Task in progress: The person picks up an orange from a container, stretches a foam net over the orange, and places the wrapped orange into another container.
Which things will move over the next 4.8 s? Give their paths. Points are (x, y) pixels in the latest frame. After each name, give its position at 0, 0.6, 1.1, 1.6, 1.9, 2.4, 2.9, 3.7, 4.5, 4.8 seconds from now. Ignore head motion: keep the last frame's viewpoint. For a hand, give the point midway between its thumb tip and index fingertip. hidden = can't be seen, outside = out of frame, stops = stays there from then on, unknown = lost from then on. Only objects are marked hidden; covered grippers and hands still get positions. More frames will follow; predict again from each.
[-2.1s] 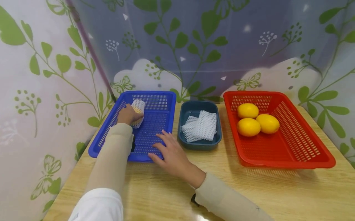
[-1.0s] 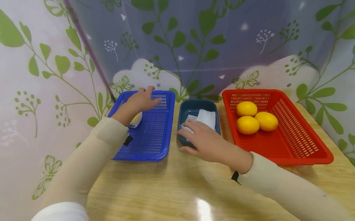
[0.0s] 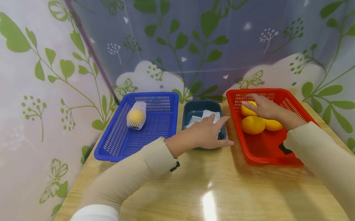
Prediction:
yellow orange: (253, 125) (253, 125) (250, 125) (249, 125) (249, 126) (249, 120) (248, 115) (223, 132) (211, 141) (206, 139)
left hand: (228, 129) (246, 143) (247, 146) unknown
right hand: (240, 102) (238, 120) (239, 125) (240, 125) (240, 125) (241, 121) (241, 116) (218, 135) (208, 145) (213, 134)

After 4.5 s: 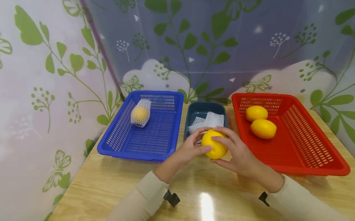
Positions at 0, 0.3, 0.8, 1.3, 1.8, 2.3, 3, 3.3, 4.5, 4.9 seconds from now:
yellow orange: (215, 144) (209, 141) (207, 147) (208, 147) (210, 149) (208, 156) (205, 167) (205, 168) (206, 172) (206, 172)
left hand: (210, 135) (208, 136) (208, 149) (208, 148) (205, 143) (206, 152) (204, 163) (204, 164) (206, 167) (206, 167)
right hand: (211, 147) (217, 136) (210, 138) (208, 140) (211, 147) (208, 154) (204, 165) (204, 166) (207, 138) (207, 131)

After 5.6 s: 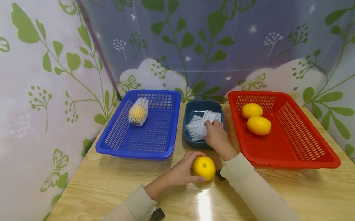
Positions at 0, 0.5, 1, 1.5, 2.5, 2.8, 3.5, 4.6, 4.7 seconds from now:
white foam net sleeve: (211, 120) (210, 119) (208, 120) (202, 120) (205, 135) (202, 138) (200, 148) (199, 159) (200, 159)
left hand: (204, 164) (205, 164) (204, 164) (204, 164) (182, 125) (184, 126) (188, 132) (198, 144) (198, 144)
right hand: (204, 131) (204, 131) (204, 129) (203, 128) (215, 139) (216, 141) (217, 133) (208, 142) (208, 143)

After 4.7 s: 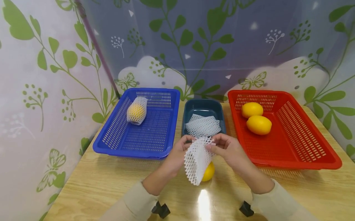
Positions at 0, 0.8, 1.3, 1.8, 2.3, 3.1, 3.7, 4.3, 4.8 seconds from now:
yellow orange: (205, 170) (205, 170) (205, 170) (205, 170) (205, 170) (204, 168) (204, 163) (208, 152) (208, 148)
white foam net sleeve: (198, 160) (211, 152) (205, 162) (205, 167) (204, 170) (203, 168) (204, 163) (207, 149) (208, 144)
left hand: (197, 144) (199, 148) (195, 157) (193, 162) (192, 163) (195, 160) (196, 154) (197, 141) (195, 137)
right hand: (207, 143) (212, 147) (213, 156) (214, 161) (213, 162) (211, 159) (212, 155) (214, 140) (214, 137)

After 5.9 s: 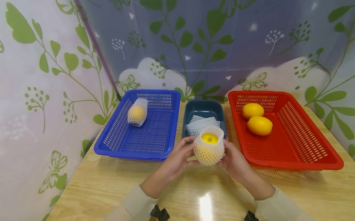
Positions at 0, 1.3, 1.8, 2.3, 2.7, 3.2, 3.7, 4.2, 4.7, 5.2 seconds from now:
yellow orange: (209, 149) (209, 151) (206, 151) (207, 150) (209, 151) (204, 150) (205, 150) (205, 150) (203, 151) (200, 155)
white foam net sleeve: (209, 148) (209, 153) (206, 153) (207, 151) (209, 153) (205, 152) (205, 153) (205, 152) (203, 152) (200, 155)
right hand: (216, 137) (215, 138) (213, 140) (215, 138) (216, 137) (212, 142) (213, 141) (212, 140) (210, 141) (208, 146)

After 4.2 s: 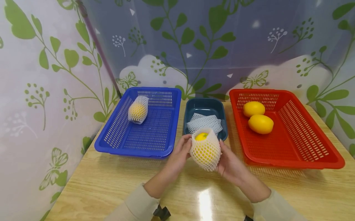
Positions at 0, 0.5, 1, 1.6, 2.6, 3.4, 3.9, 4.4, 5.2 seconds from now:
yellow orange: (205, 149) (203, 149) (200, 153) (204, 155) (207, 152) (209, 156) (208, 154) (204, 153) (203, 152)
left hand: (193, 136) (198, 139) (195, 142) (197, 144) (199, 144) (202, 147) (199, 145) stops
right hand: (213, 138) (211, 139) (209, 144) (208, 146) (214, 145) (215, 147) (212, 146) (209, 145) (209, 143)

